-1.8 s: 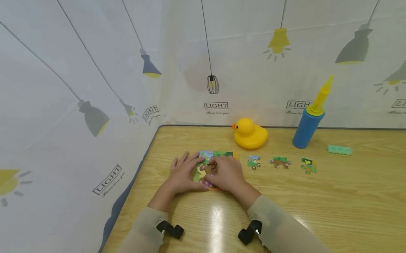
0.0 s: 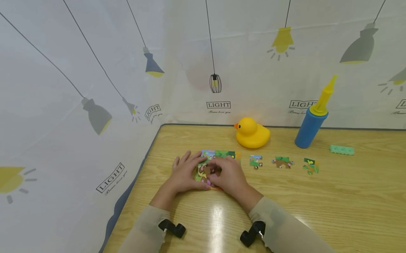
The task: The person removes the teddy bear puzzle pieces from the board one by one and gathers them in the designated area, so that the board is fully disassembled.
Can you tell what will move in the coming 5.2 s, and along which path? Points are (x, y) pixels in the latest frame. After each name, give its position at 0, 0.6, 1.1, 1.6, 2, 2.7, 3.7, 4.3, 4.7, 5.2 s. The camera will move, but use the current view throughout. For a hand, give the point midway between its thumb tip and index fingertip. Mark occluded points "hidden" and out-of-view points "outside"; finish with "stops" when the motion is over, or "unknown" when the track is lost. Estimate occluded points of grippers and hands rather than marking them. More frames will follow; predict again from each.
puzzle piece with yellow patch and brown bear arm: (204, 169) (204, 170) (204, 170) (205, 170) (207, 172) (212, 173) (248, 177) (260, 178) stops
right hand: (208, 168) (205, 168) (205, 166) (207, 166) (208, 169) (215, 173) (245, 174) (258, 176) stops

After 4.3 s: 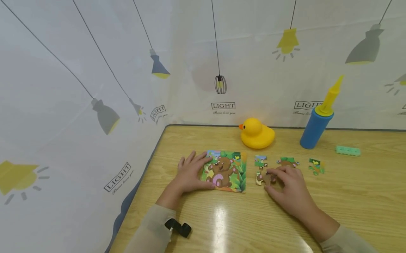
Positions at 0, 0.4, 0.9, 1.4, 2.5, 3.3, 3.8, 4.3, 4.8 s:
right hand: (263, 177) (262, 177) (262, 176) (263, 175) (239, 169) (224, 165) (218, 163) stops

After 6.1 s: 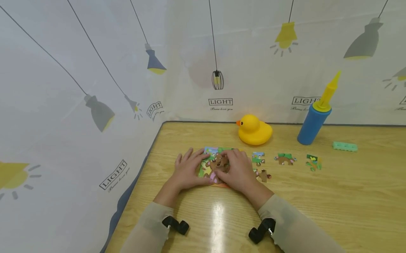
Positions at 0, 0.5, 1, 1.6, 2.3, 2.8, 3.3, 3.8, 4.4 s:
brown cross-shaped puzzle piece: (219, 164) (220, 164) (221, 165) (221, 165) (221, 165) (221, 165) (221, 166) (226, 169) (255, 177)
right hand: (218, 161) (218, 161) (218, 161) (218, 162) (217, 162) (221, 161) (223, 161) (230, 166) (253, 174)

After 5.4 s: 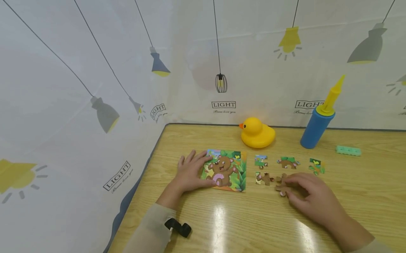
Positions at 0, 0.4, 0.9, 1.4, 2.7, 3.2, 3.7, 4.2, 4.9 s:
brown cross-shaped puzzle piece: (283, 186) (291, 184) (293, 183) hidden (292, 181) stops
right hand: (281, 185) (289, 184) (292, 181) (282, 177) (238, 171) stops

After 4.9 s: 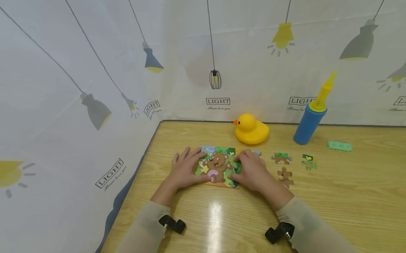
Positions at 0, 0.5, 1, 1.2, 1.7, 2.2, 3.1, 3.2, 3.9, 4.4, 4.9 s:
puzzle piece with bear paw and green leaves: (232, 166) (232, 165) (231, 164) (231, 164) (230, 163) (230, 164) (263, 174) (268, 175) (308, 178) (317, 184) (314, 182)
right hand: (231, 166) (231, 166) (230, 165) (231, 163) (230, 162) (230, 163) (265, 174) (270, 175) (307, 178) (316, 183) (314, 182)

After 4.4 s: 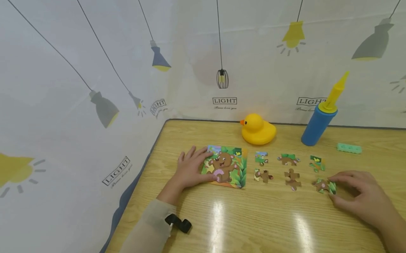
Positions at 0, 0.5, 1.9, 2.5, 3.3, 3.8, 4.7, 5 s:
right hand: (324, 185) (321, 184) (312, 177) (265, 180) (228, 176) (222, 175) (221, 175) (219, 172)

